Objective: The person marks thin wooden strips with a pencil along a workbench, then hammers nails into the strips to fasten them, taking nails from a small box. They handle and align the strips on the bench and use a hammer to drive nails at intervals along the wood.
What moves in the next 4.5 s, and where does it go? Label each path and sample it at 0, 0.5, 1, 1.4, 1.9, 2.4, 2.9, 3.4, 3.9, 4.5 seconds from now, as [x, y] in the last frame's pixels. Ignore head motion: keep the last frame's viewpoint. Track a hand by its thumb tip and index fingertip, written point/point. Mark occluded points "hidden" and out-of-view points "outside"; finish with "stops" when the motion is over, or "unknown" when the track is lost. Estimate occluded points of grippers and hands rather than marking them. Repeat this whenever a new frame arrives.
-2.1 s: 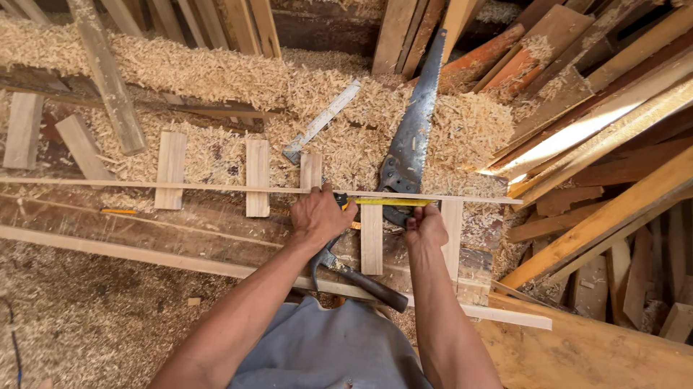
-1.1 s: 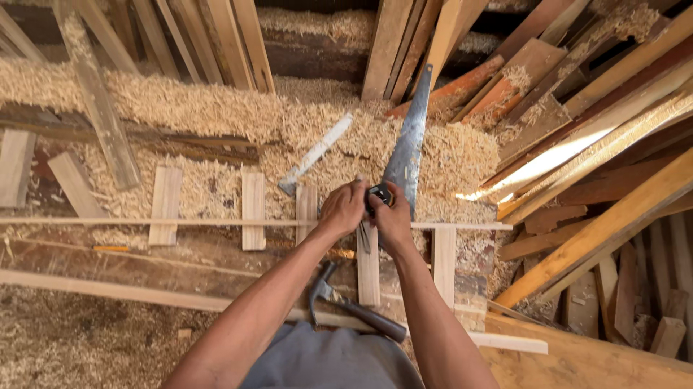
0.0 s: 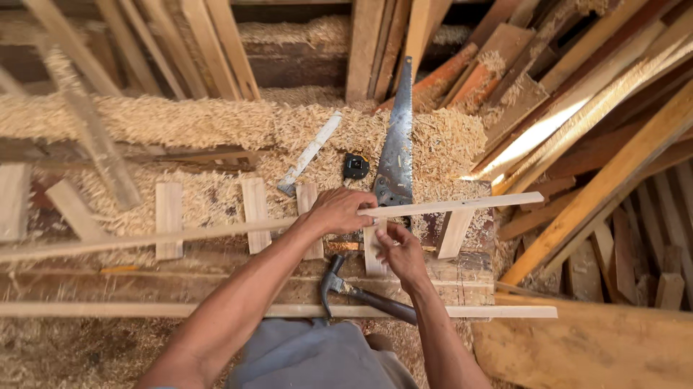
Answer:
long thin wooden strip: [276, 224] [270, 250] [262, 249] [261, 246] [262, 248] [267, 249] [260, 252] [260, 252] [258, 251] [269, 251]
short wooden block: [454, 233] [466, 266] stops
bunch of nails: hidden hidden hidden hidden hidden [378, 219] [380, 198] [374, 217] [373, 232] [376, 236]
left hand: [369, 221]/[367, 211] [367, 237]/[362, 232] [365, 235]/[362, 233] [363, 228]/[360, 231] [370, 232]/[366, 230] [381, 237]/[370, 236] [379, 198]/[381, 175] [374, 220]/[375, 216] [381, 238]/[385, 233] [384, 241]/[389, 239]
right hand: [380, 232]/[378, 230] [377, 245]/[377, 235] [379, 244]/[379, 233] [379, 243]/[380, 236] [380, 243]/[384, 235] [384, 215]/[385, 216] [376, 224]/[374, 222] [387, 209]/[388, 217] [425, 207]/[406, 199] [369, 297]/[376, 281]

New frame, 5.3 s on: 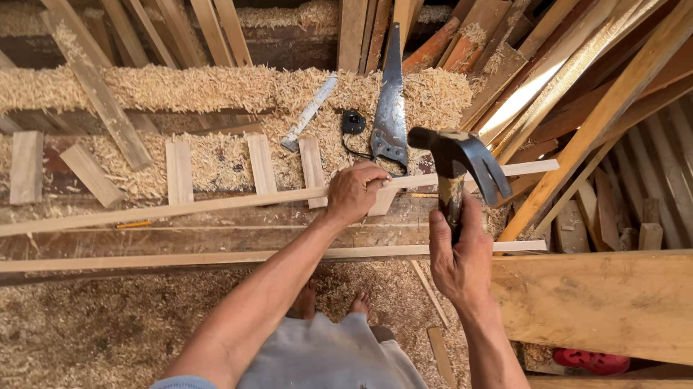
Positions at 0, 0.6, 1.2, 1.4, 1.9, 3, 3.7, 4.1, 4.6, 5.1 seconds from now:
long thin wooden strip: [279, 197] [278, 194] [272, 194] [272, 192] [274, 192] [273, 190] [271, 189] [267, 190] stops
claw hammer: [452, 186] [422, 175] [415, 191] [421, 191] [426, 195] [431, 225] [424, 194] [421, 192] [446, 177] [437, 185]
left hand: [382, 182]/[387, 183] [379, 177]/[385, 178] [382, 189]/[377, 175] [377, 189]/[370, 179] [381, 186]/[371, 185] [365, 184]/[363, 185] [377, 183]/[367, 185] [374, 181]/[371, 183] [372, 182]/[367, 186] [381, 183]/[369, 187]
right hand: [438, 212]/[450, 193] [418, 204]/[431, 162] [417, 212]/[427, 174] [419, 213]/[432, 176] [418, 211]/[435, 172] [424, 215]/[426, 203] [419, 208]/[430, 170] [420, 211]/[430, 175] [435, 197]/[456, 155] [430, 209]/[451, 165]

